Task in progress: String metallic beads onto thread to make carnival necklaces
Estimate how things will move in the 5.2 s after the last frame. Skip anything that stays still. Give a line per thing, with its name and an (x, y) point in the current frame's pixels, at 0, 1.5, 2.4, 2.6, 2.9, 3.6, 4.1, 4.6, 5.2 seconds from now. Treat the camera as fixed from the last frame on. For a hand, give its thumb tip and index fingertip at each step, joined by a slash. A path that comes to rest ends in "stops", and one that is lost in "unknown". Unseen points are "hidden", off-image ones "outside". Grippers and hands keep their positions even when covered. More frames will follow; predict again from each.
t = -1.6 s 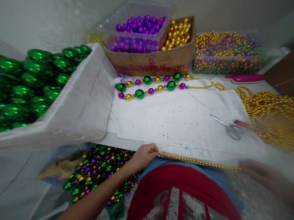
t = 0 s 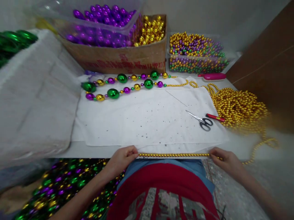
short gold bead strand: (174, 155) (169, 136) (167, 122) (179, 131) (177, 128) (170, 120) (185, 129) (180, 127) (143, 138)
long heaped gold bead string: (239, 109) (239, 109) (239, 109) (239, 109) (239, 109) (239, 109) (240, 102) (243, 103) (239, 106)
left hand: (139, 154)/(136, 159) (134, 136)/(130, 140) (134, 117)/(135, 115) (166, 118)/(170, 116) (163, 114)/(168, 110) (142, 98)/(144, 101) (195, 108)/(196, 115) (198, 115)/(197, 123) (164, 123)/(161, 129)
right hand: (210, 156)/(210, 158) (210, 138)/(208, 141) (199, 130)/(196, 129) (195, 129)/(193, 130) (197, 129)/(195, 130) (202, 125)/(201, 128) (209, 119)/(209, 124) (205, 114)/(202, 118) (178, 130)/(175, 133)

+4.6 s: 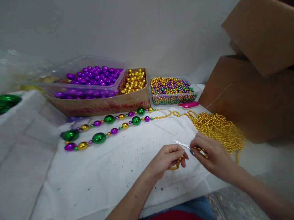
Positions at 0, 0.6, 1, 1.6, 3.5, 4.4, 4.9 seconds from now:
short gold bead strand: (175, 168) (140, 189) (136, 165) (136, 165) (152, 174) (151, 174) (145, 179)
left hand: (188, 152)/(189, 159) (160, 163)/(158, 171) (160, 162)/(163, 163) (163, 160)/(164, 162) (157, 146)/(155, 147) (157, 145)/(154, 147) (152, 145)/(150, 146)
right hand: (194, 149)/(192, 153) (175, 168)/(172, 172) (199, 164)/(193, 162) (173, 161)/(171, 160) (201, 156)/(199, 156) (216, 163)/(215, 167) (221, 167)/(223, 174)

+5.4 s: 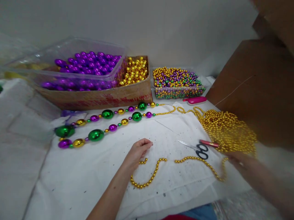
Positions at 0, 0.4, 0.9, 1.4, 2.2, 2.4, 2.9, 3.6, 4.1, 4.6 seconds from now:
short gold bead strand: (145, 185) (144, 184) (143, 185) (141, 188) (139, 187) (141, 187) (141, 187) (141, 188) (140, 188) (143, 189)
left hand: (153, 144)/(151, 146) (154, 143)/(152, 145) (149, 141)/(147, 143) (146, 137)/(145, 138) (143, 134)/(142, 137) (144, 134)/(143, 137) (144, 134)/(145, 137) (146, 137)/(146, 140) (142, 132)/(144, 141) (142, 147)/(143, 146)

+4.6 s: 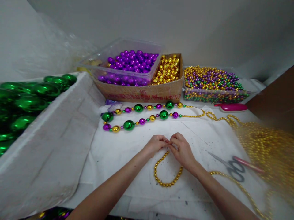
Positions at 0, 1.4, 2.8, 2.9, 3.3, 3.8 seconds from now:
left hand: (169, 144)/(169, 143) (167, 140)/(169, 141) (169, 146)/(169, 146) (169, 146)/(170, 146) (169, 146)/(170, 147) (171, 147)/(170, 150)
right hand: (170, 145)/(169, 147) (173, 139)/(168, 138) (171, 145)/(168, 146) (171, 145)/(168, 146) (174, 143)/(172, 145) (183, 133)/(182, 134)

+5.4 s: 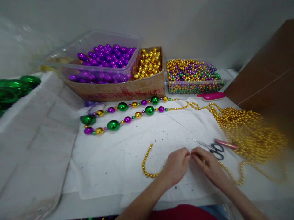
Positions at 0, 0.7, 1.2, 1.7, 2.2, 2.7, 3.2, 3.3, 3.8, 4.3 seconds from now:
short gold bead strand: (151, 175) (171, 146) (164, 151) (174, 149) (174, 149) (164, 149) stops
left hand: (189, 157)/(191, 161) (158, 151)/(160, 155) (144, 145)/(147, 150) (172, 159)/(172, 162) (175, 155)/(176, 161) (187, 162)/(192, 166) (193, 165)/(191, 172) (191, 163)/(191, 167) (201, 181)/(196, 183) (207, 177)/(209, 178)

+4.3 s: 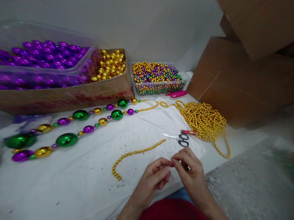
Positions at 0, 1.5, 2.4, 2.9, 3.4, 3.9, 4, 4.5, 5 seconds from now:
short gold bead strand: (133, 153) (138, 153) (135, 152) (136, 152) (150, 149) (155, 153) (156, 154) (139, 155) (137, 155)
black-handled scissors: (178, 138) (216, 131) (205, 143) (212, 143) (244, 129) (219, 139) (196, 144) (175, 153) (176, 156)
left hand: (170, 167)/(173, 168) (170, 165)/(170, 169) (172, 159)/(170, 165) (163, 157)/(162, 161) (150, 155)/(149, 156) (152, 155)/(153, 156) (155, 156)/(156, 157) (158, 161)/(160, 163) (163, 166)/(163, 172)
right hand: (173, 160)/(171, 165) (215, 134)/(215, 128) (201, 153)/(197, 140) (212, 141)/(205, 143) (251, 138)/(231, 127) (205, 151)/(205, 139) (190, 155)/(190, 140) (173, 165)/(168, 156) (182, 169)/(170, 158)

